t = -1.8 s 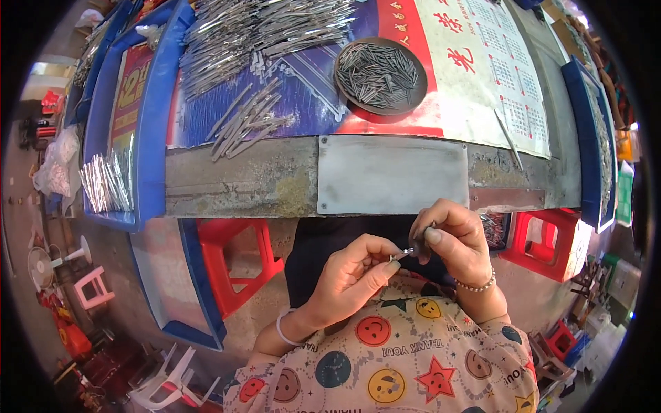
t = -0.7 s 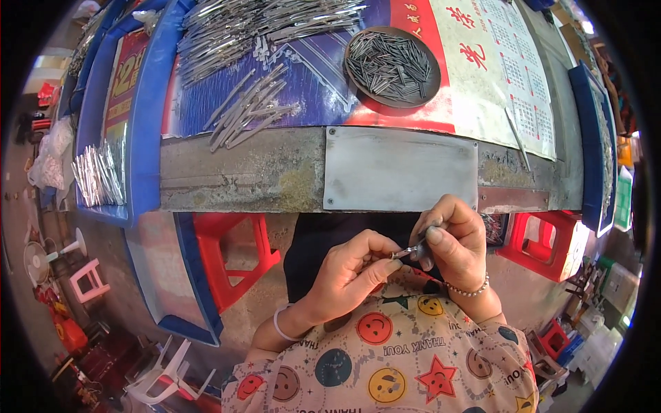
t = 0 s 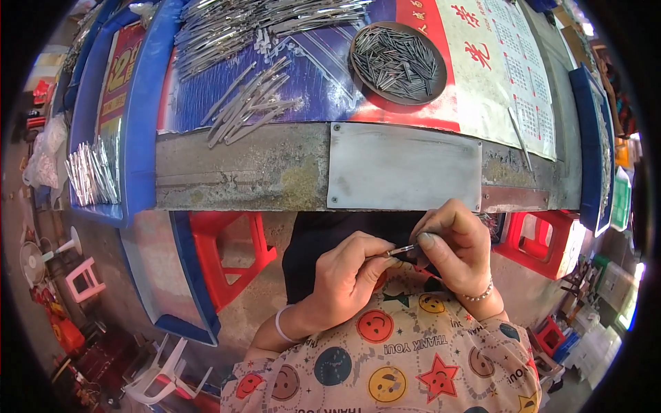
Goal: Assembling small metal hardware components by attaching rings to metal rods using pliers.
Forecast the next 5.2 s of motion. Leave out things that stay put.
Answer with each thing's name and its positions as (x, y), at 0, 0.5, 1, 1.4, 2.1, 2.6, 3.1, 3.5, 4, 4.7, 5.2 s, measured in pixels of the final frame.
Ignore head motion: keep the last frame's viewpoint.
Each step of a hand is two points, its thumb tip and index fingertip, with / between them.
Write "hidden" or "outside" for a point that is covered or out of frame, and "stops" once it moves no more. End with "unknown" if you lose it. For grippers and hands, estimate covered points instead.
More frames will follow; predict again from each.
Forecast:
slim silver metal rod: (399, 251) (397, 253) (396, 250) (396, 251) (240, 165) (225, 83) (222, 228) (328, 260) (360, 263) stops
slim silver metal rod: hidden hidden hidden hidden hidden hidden hidden (347, 244) (381, 253) (385, 255) (388, 258)
left hand: (389, 256)/(387, 247) (385, 259)/(391, 267) (383, 253)/(392, 263) (382, 256)/(398, 263) (261, 169)/(258, 164) (232, 90)/(220, 89) (251, 210)/(233, 215) (343, 263)/(339, 231) (372, 268)/(379, 252) (379, 267)/(383, 252) (382, 271)/(383, 254)
right hand: (423, 238)/(425, 236) (414, 232)/(414, 231) (405, 226)/(407, 229) (405, 223)/(406, 229) (450, 207)/(451, 210) (421, 207)/(427, 202) (425, 68)/(424, 50) (419, 57)/(416, 50) (421, 48)/(419, 40) (439, 209)/(420, 197) (420, 257)/(397, 236)

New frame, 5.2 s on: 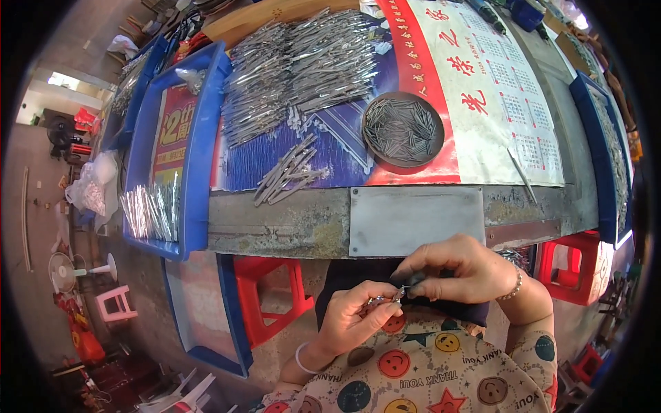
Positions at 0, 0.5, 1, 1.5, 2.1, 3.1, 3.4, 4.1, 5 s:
slim silver metal rod: (376, 301) (374, 300) (370, 298) (369, 302) (377, 315) (391, 303) (392, 303) (370, 290) (239, 184)
slim silver metal rod: (399, 295) (397, 294) (394, 291) (391, 295) (390, 296) (389, 279) (388, 279) (380, 278) hidden
left hand: (393, 306)/(394, 292) (390, 305)/(392, 296) (389, 303)/(391, 293) (386, 307)/(391, 298) (386, 311)/(387, 293) (382, 290)/(374, 278) (381, 290)/(374, 280) (375, 289)/(373, 277) (260, 184)/(257, 180)
right hand: (420, 291)/(401, 275) (418, 267)/(414, 261) (403, 270)/(407, 268) (399, 274)/(406, 270) (402, 281)/(410, 277) (400, 271)/(406, 267) (399, 270)/(406, 268) (416, 247)/(415, 247) (433, 230)/(439, 227)

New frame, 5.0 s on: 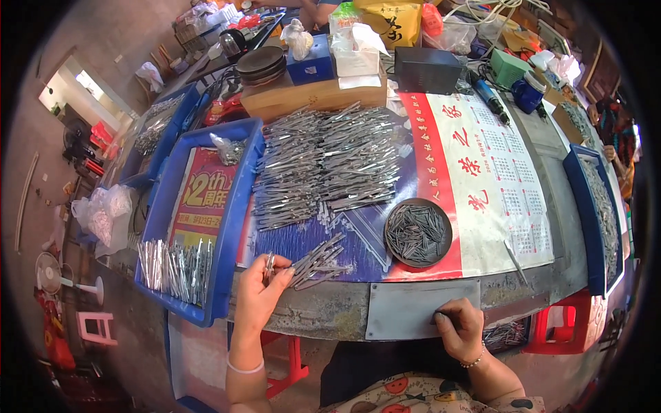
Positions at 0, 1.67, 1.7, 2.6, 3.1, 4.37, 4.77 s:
slim silver metal rod: (270, 267) (330, 357) (335, 362) (370, 377) (379, 379) (392, 378) (394, 380)
slim silver metal rod: hidden (354, 341) (359, 346) (396, 365) (405, 367) (419, 369) (422, 370)
left hand: (289, 271)/(286, 266) (349, 355)/(349, 347) (358, 362)/(358, 354) (393, 378)/(395, 369) (403, 380)/(405, 371) (412, 380)/(412, 373) (411, 379)/(412, 371)
right hand: (437, 317)/(442, 314) (433, 318)/(437, 311) (434, 317)/(438, 310) (432, 225)/(430, 221) (448, 259)/(440, 244) (442, 356)/(434, 353) (444, 364)/(442, 355)

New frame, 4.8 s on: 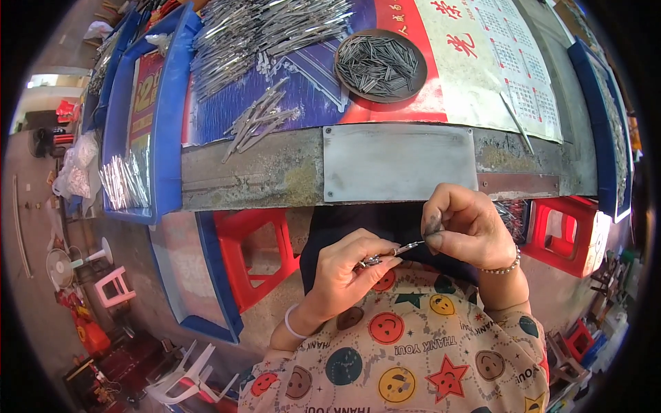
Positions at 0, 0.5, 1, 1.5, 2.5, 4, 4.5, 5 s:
slim silver metal rod: (370, 262) (374, 275) (380, 278) (367, 247) (369, 226) hidden hidden hidden
slim silver metal rod: (404, 249) (403, 257) (401, 263) (398, 251) (395, 227) outside hidden hidden
small dark metal pin: (421, 243) (419, 252) (415, 261) (409, 239) (402, 207) hidden hidden hidden
left hand: (392, 262)/(392, 251) (383, 266)/(389, 253) (388, 274)/(388, 262) (383, 260)/(393, 269) (383, 238)/(395, 249) outside outside (234, 86)/(234, 80)
right hand: (432, 242)/(428, 228) (432, 249)/(432, 237) (425, 262)/(424, 249) (412, 224)/(414, 227) (432, 201)/(423, 198) (463, 191)/(472, 183) (462, 188)/(472, 181) (466, 176)/(474, 173)

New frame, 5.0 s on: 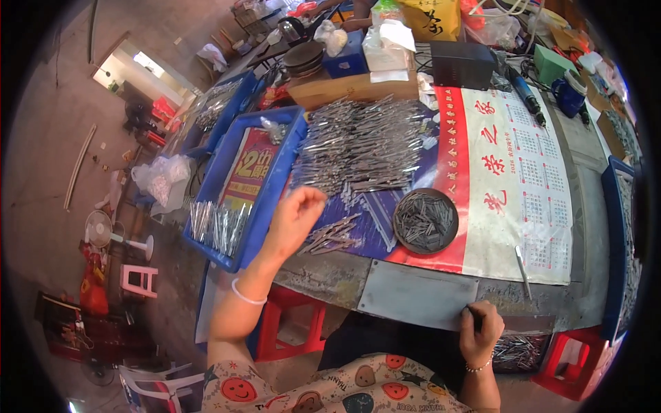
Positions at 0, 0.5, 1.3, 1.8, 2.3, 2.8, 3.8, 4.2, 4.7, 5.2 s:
slim silver metal rod: hidden hidden (304, 277) (370, 350) (380, 338) (390, 339) (390, 352) (388, 353) (383, 361) (384, 353)
left hand: (323, 207)/(323, 201) (327, 237)/(327, 226) (308, 277)/(302, 274) (370, 354)/(374, 344) (378, 347)/(382, 336) (387, 348)/(394, 336) (387, 358)/(391, 351) (386, 358)/(388, 352) (380, 368)/(383, 361) (378, 359)/(374, 351)
right hand: (466, 312)/(471, 311) (473, 303)/(477, 302) (458, 287)/(462, 281) (444, 218)/(443, 208) (442, 214)/(443, 209) (445, 243)/(440, 221) (405, 342)/(409, 341) (401, 343)/(407, 342) (393, 356)/(400, 353) (395, 348)/(398, 349)

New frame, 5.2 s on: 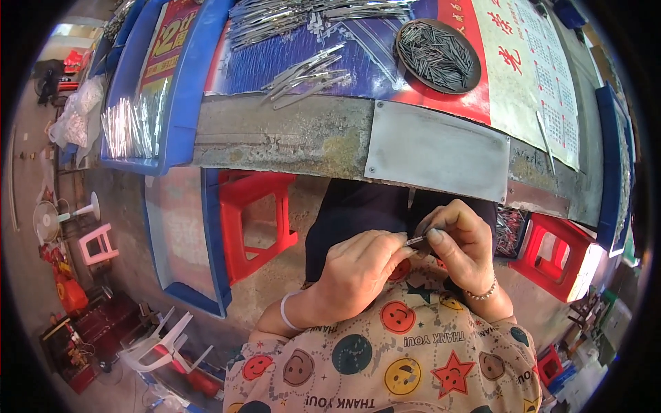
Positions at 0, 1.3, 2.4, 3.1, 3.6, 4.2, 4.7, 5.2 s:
slim silver metal rod: (414, 241) (297, 81) (256, 136) (379, 237) (374, 241) (366, 248) stops
slim silver metal rod: hidden hidden (287, 107) (409, 227) (414, 225) (408, 238) (405, 233) (399, 236)
left hand: (406, 251)/(402, 240) (309, 92)/(298, 80) (305, 133)/(285, 136) (406, 245)/(409, 236) (400, 243)/(411, 230) (402, 251)/(405, 236) (400, 248)/(401, 235) (395, 250)/(398, 235)
right hand: (431, 232)/(432, 232) (449, 189)/(454, 183) (468, 143)/(473, 131) (461, 53)/(461, 45) (463, 119)/(449, 100) (432, 245)/(415, 222) (439, 219)/(430, 211) (426, 216)/(423, 217)

